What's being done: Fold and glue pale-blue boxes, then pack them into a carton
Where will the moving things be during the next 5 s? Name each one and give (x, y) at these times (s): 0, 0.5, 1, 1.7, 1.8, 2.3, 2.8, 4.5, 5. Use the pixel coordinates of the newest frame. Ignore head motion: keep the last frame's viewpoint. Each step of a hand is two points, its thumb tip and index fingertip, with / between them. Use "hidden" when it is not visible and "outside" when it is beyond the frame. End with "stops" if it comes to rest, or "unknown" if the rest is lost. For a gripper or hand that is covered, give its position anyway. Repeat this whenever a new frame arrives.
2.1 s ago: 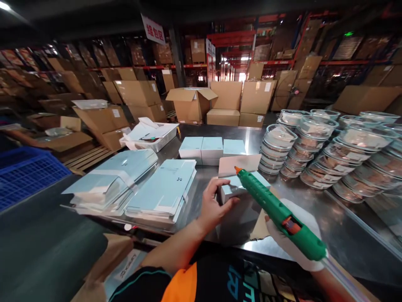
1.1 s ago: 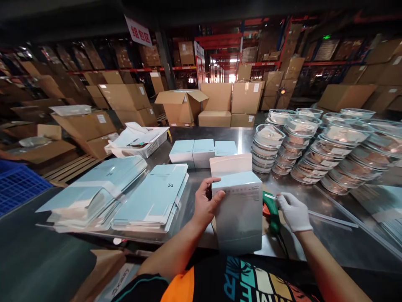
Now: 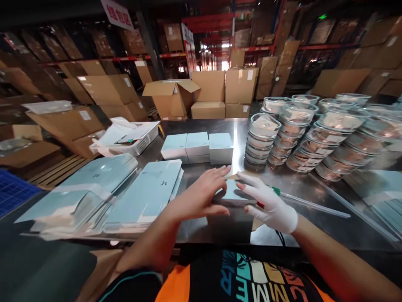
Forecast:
green hot glue gun: (275, 192) (275, 192) (275, 192) (275, 192) (275, 192) (275, 192) hidden (261, 211) (263, 200)
pale-blue box: (234, 206) (197, 154) (226, 175) (322, 140) (316, 141) (244, 188) (246, 206) (233, 209) (233, 203)
stack of lidded glass bowls: (259, 144) (260, 143) (291, 157) (294, 170) stops
lidded glass bowl: (264, 126) (264, 125) (298, 131) (309, 149) (312, 155) (334, 195) (244, 199) hidden hidden
left hand: (234, 212)/(229, 198) (188, 179)/(168, 162) (213, 196)/(198, 176) (298, 167)/(300, 164) (296, 165)/(298, 163) (235, 205)/(224, 180) (230, 221)/(218, 190) (234, 203)/(225, 191) (227, 198)/(220, 188)
right hand: (246, 211)/(235, 188) (267, 132)/(267, 128) (306, 136)/(304, 141) (326, 159)/(326, 163) (346, 153)/(344, 156) (358, 180)/(337, 178) (265, 211)/(268, 185) (255, 214)/(254, 215) unknown

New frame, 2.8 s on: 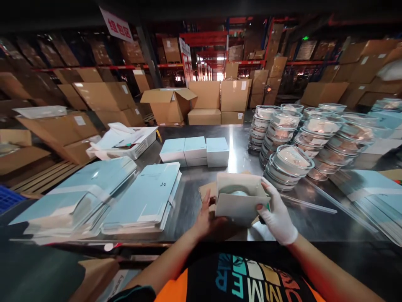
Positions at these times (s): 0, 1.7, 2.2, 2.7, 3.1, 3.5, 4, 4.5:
green hot glue gun: hidden (254, 203) (256, 195) (257, 190) stops
pale-blue box: (241, 201) (229, 203) (229, 199) (227, 200) (230, 201) (226, 203) (229, 205) (239, 212)
left hand: (226, 217)/(215, 189) (229, 197)/(222, 188) (224, 193)/(216, 186) (218, 190)/(214, 183) (222, 199)/(215, 189) (220, 207)/(223, 197) (222, 210)/(226, 201) (229, 225)/(237, 207)
right hand: (257, 203)/(260, 181) (248, 206)/(248, 207) unknown

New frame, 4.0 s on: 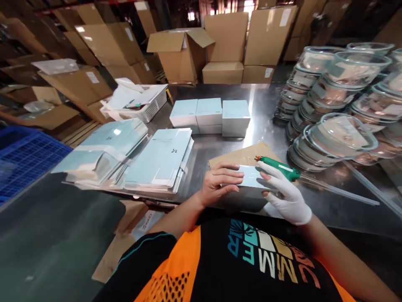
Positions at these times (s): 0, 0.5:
pale-blue box: (248, 186) (259, 194)
left hand: (239, 191)/(245, 182) (245, 206)/(259, 191)
right hand: (262, 191)/(262, 173) (261, 204)/(257, 187)

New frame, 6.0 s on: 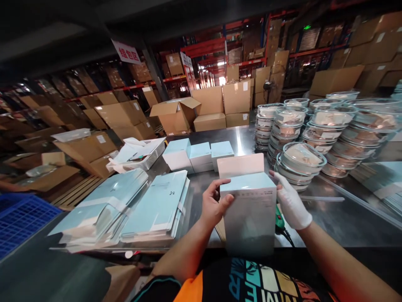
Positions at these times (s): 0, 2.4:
lidded glass bowl: (303, 158) (248, 204)
left hand: (233, 194)/(229, 182) (236, 229)/(226, 200)

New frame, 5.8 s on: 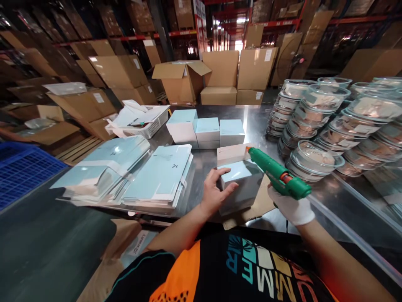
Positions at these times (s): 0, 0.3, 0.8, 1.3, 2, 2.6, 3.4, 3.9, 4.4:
pale-blue box: (239, 181) (239, 186) (249, 190) (240, 190) (262, 175) (211, 113) (211, 120) stops
pale-blue box: hidden hidden hidden hidden hidden hidden (167, 171) (250, 171) (265, 186)
left hand: (237, 182)/(230, 170) (228, 178)/(223, 170) (235, 184)/(232, 174) (236, 195)/(235, 186) (236, 188)/(234, 178) (205, 120)/(206, 123) (162, 170)/(150, 167) (223, 179)/(227, 172) (258, 191)/(223, 152)

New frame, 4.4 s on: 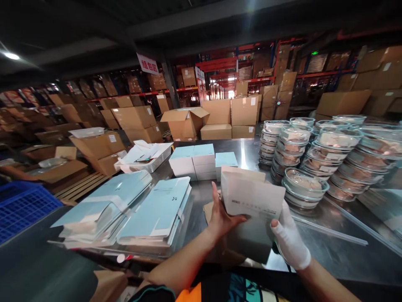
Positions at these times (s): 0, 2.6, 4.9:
green hot glue gun: hidden (269, 222) (257, 216)
pale-blue box: (251, 213) (235, 218) (281, 180)
lidded glass bowl: (305, 182) (305, 182) (322, 186)
left hand: (247, 219)/(214, 182) (225, 202)/(221, 192) (258, 198)/(260, 190)
right hand: (270, 221)/(263, 194) (273, 206)/(271, 211) (324, 185)/(324, 184)

